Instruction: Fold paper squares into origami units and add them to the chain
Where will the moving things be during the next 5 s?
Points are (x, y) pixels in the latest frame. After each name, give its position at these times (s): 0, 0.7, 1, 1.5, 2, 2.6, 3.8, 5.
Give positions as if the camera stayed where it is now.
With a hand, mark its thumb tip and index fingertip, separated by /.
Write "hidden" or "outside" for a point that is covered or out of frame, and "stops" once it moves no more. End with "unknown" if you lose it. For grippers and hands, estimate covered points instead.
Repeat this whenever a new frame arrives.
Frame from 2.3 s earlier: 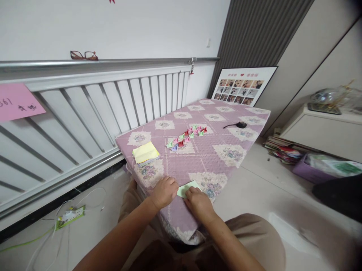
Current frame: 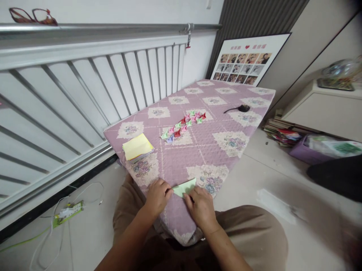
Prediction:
light green origami paper: (184, 188) (184, 188) (185, 187) (185, 189) (186, 188) (189, 193) (179, 206) (185, 219)
left hand: (171, 189)/(170, 191) (172, 188)/(168, 190) (174, 191)/(169, 189) (179, 192)/(174, 186) (179, 193)/(178, 189) (180, 198)/(176, 184) (182, 208)/(184, 200) (176, 213)/(181, 192)
right hand: (186, 193)/(189, 199) (184, 194)/(182, 191) (180, 205)/(177, 194) (189, 197)/(189, 196) (191, 195)/(194, 184) (191, 203)/(188, 202) (193, 212)/(189, 207) (191, 222)/(177, 224)

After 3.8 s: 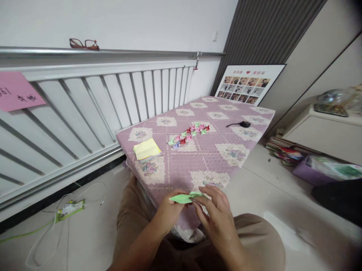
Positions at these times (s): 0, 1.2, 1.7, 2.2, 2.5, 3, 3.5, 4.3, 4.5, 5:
light green origami paper: (186, 198) (190, 209) (190, 211) (191, 215) (190, 217) (190, 217) (190, 209) (191, 195) (191, 196) (190, 199)
left hand: (187, 200)/(190, 195) (182, 206)/(187, 189) (181, 206)/(190, 188) (181, 211)/(189, 213) (177, 211)/(187, 214) (181, 221)/(189, 224) (180, 213)/(182, 214) (191, 200)/(192, 202) (192, 201)/(191, 201) (188, 200)/(190, 201)
right hand: (198, 202)/(195, 198) (196, 209)/(184, 210) (197, 214)/(188, 218) (202, 218)/(191, 222) (205, 224)/(189, 222) (197, 224)/(190, 227) (197, 215)/(195, 219) (196, 199)/(201, 211) (195, 198)/(195, 204) (195, 196)/(196, 203)

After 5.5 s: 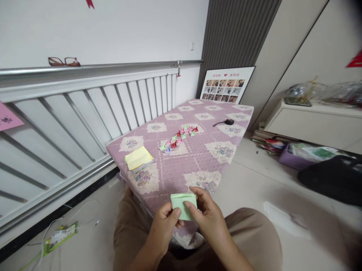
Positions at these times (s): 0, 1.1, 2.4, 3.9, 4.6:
light green origami paper: (184, 205) (182, 213) (180, 201) stops
left hand: (182, 207)/(184, 209) (176, 202)/(175, 211) (180, 219)/(181, 205) (172, 230)/(178, 206) (176, 196)/(177, 192)
right hand: (187, 201)/(189, 189) (186, 201)/(186, 198) (178, 191)/(179, 193) (180, 229)/(177, 205) (185, 204)/(189, 200)

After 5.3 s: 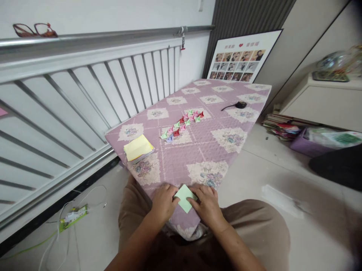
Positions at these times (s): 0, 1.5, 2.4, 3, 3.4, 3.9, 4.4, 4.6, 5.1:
left hand: (177, 197)/(178, 193) (177, 198)/(178, 196) (176, 204)/(178, 202) (180, 218)/(187, 207) (180, 220)/(188, 207) (181, 220)/(187, 208) (180, 219)/(187, 208) (179, 218)/(186, 209) (180, 217)/(186, 206)
right hand: (190, 197)/(188, 190) (191, 197)/(190, 195) (193, 204)/(187, 201) (192, 211)/(186, 207) (189, 196)/(190, 191) (191, 195)/(190, 196) (190, 201)/(190, 204) (191, 204)/(188, 203) (193, 207)/(187, 203)

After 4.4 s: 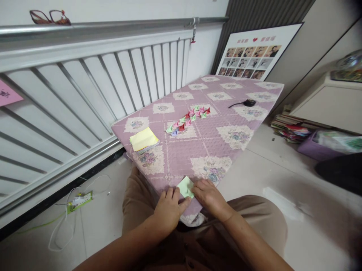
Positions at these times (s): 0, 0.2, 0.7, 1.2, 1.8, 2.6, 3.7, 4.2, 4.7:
light green origami paper: (186, 187) (186, 188) (186, 187) (187, 188) (185, 187) (188, 188) (184, 179) (182, 191) (182, 187)
left hand: (183, 206)/(189, 198) (182, 206)/(189, 199) (182, 205)/(189, 196) (183, 209)/(190, 198) (179, 200)/(185, 193) (183, 190)/(182, 182) (176, 180)/(179, 181) (176, 193)/(177, 194) (174, 190)/(173, 193)
right hand: (193, 191)/(193, 194) (194, 195)/(191, 194) (196, 197)/(190, 193) (197, 206)/(192, 193) (190, 191)/(189, 195) (191, 191)/(190, 179) (188, 180)/(187, 181) (187, 193)/(184, 194) (188, 189)/(190, 193)

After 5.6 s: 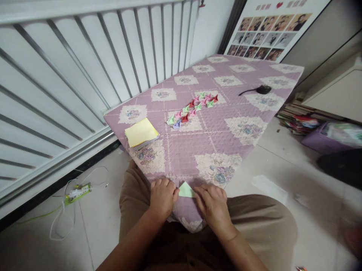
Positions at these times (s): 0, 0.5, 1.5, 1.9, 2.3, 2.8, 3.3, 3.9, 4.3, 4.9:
light green origami paper: (186, 190) (184, 189) (183, 190) (183, 190) (183, 192) (183, 191) (186, 186) (190, 185) (192, 188) (195, 198)
left hand: (176, 189)/(173, 191) (177, 190)/(175, 191) (177, 186)/(185, 181) (179, 197)/(186, 190) (180, 194)/(185, 191) (180, 190)/(185, 190) (179, 190)/(185, 180) (188, 195)/(187, 194) (190, 199)/(187, 197) (189, 201)/(186, 201)
right hand: (196, 193)/(193, 188) (186, 205)/(181, 192) (183, 209)/(182, 194) (187, 198)/(183, 192) (187, 196)/(184, 193) (187, 191)/(186, 191) (193, 184)/(192, 189) (195, 189)/(195, 194) (197, 192)/(195, 192) (200, 193)/(197, 195)

